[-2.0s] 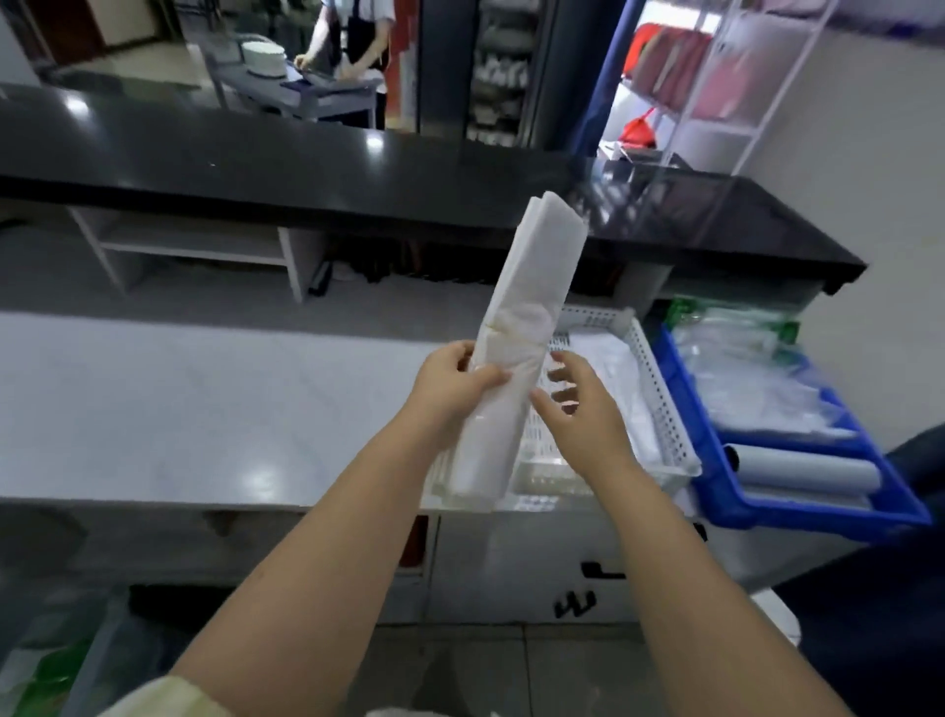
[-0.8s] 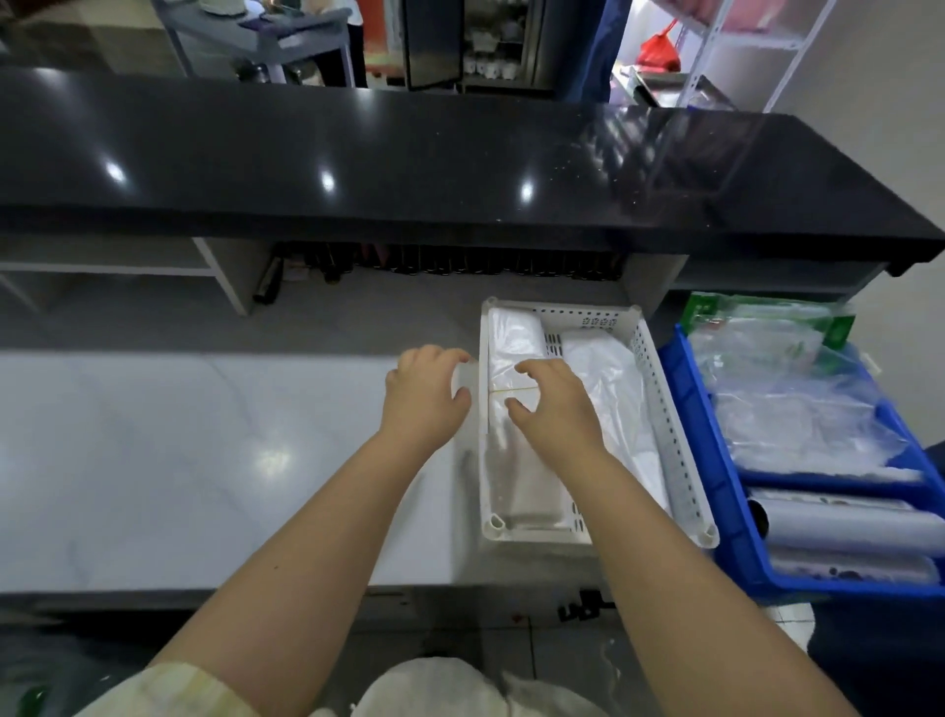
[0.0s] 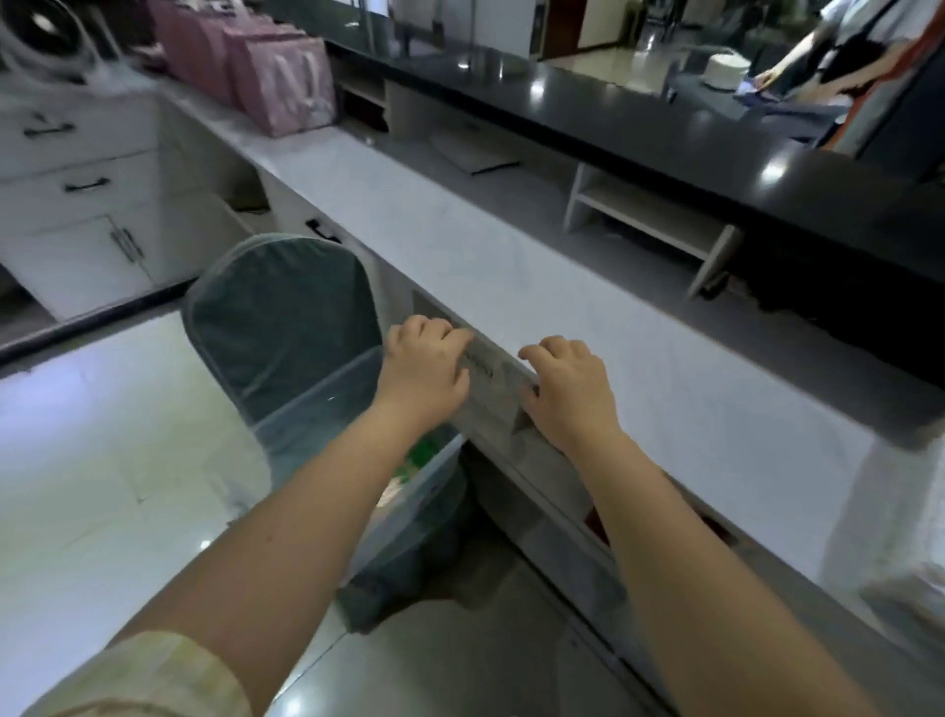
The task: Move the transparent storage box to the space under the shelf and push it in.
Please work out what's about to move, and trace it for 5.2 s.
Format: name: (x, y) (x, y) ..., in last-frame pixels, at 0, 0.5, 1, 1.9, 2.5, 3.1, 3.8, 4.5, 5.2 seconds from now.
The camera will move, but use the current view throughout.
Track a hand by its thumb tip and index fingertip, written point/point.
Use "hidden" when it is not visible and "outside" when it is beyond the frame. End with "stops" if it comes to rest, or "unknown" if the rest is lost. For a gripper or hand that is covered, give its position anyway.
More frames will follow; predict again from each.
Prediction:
transparent storage box: (359, 458) (359, 458) (359, 458) (379, 483) (429, 554) outside hidden hidden outside
left hand: (461, 373)/(464, 340) (279, 401)/(295, 379) (307, 382)/(321, 366) (243, 451)/(279, 419) (258, 466)/(316, 434) outside unknown
right hand: (530, 384)/(527, 358) (359, 411)/(362, 388) (359, 413)/(373, 398) (309, 561)/(347, 536) (245, 672)/(314, 684) unknown

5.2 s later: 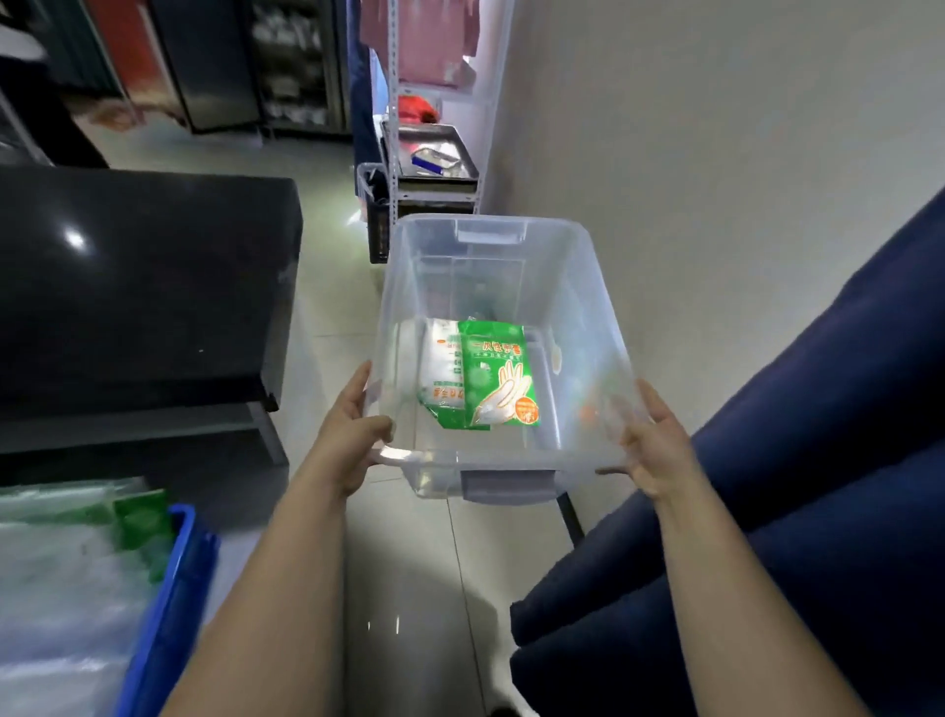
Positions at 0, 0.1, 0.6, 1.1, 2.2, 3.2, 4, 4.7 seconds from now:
transparent storage box: (499, 355) (492, 327) (440, 213) (361, 146) (260, 72) (315, 109) (352, 141) (370, 162)
left hand: (388, 437)/(371, 367) (392, 402)/(374, 338) (384, 263)/(359, 228) (313, 175)/(296, 151) (221, 78)/(217, 58) (271, 93)/(286, 90) (330, 121)/(339, 121) (356, 142)/(364, 143)
right hand: (609, 421)/(610, 378) (595, 382)/(587, 347) (518, 246)/(508, 216) (422, 166)/(421, 148) (297, 81)/(302, 79) (312, 117)/(325, 118) (325, 145)/(342, 152) (353, 167)/(364, 170)

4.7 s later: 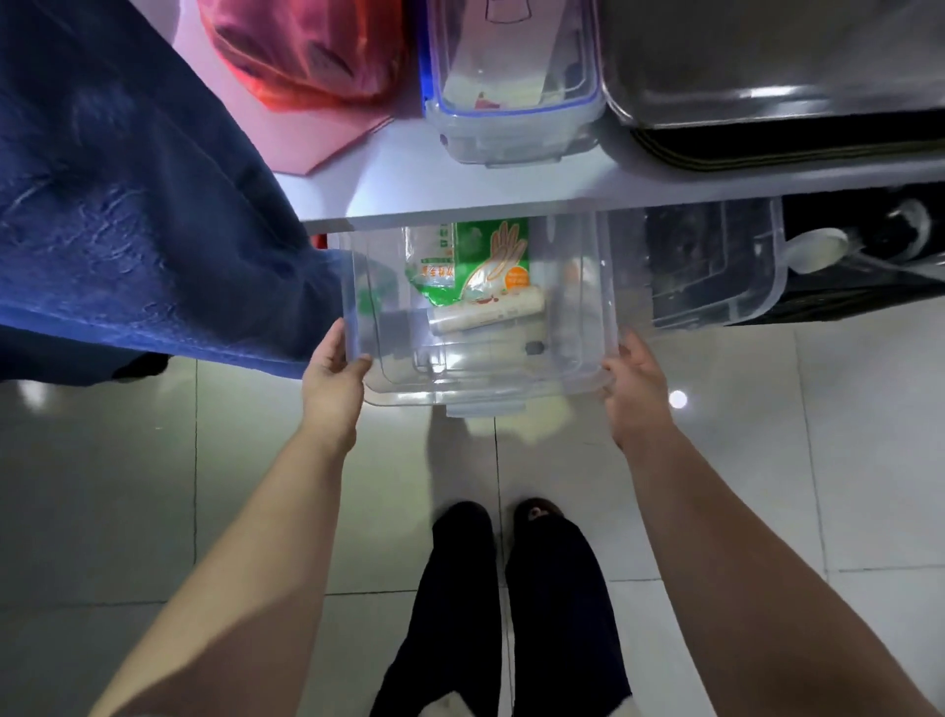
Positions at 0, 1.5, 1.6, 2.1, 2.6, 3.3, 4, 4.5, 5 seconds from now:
transparent storage box: (480, 303) (467, 307) (467, 307) (467, 307) (467, 307) (467, 307) (467, 307) (470, 310) (461, 294)
transparent box lid: (709, 263) (662, 276) (662, 278) (668, 321) (663, 333) (544, 347) (463, 301) (459, 296) (445, 281)
left hand: (368, 360)/(359, 323) (686, 314)/(706, 238) (670, 333)/(691, 247) (620, 374)/(614, 290) (546, 396)/(541, 297) (393, 424)/(392, 334) (363, 364)/(344, 324) (352, 385)/(363, 387) (353, 347)/(326, 342)
right hand: (598, 365)/(612, 321) (614, 330)/(607, 317) (612, 340)/(606, 327) (649, 390)/(650, 369) (677, 438)/(683, 417) (642, 443)/(684, 409) (589, 328)/(618, 294) (596, 356)/(592, 356) (552, 333)/(586, 303)

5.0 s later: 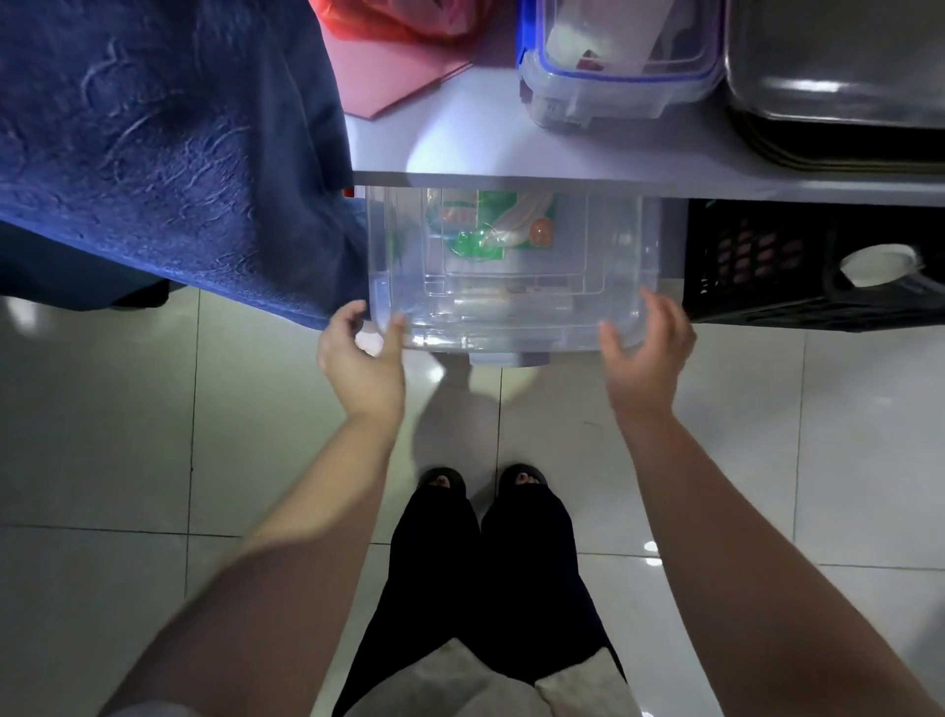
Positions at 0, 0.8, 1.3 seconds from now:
transparent storage box: (511, 271) (506, 248) (512, 241)
transparent box lid: (512, 259) (506, 239) (514, 232)
left hand: (398, 314)/(369, 305) (488, 324)/(488, 283) (498, 312)/(510, 280)
right hand: (602, 323)/(641, 296) (522, 325)/(529, 285) (541, 319)/(529, 284)

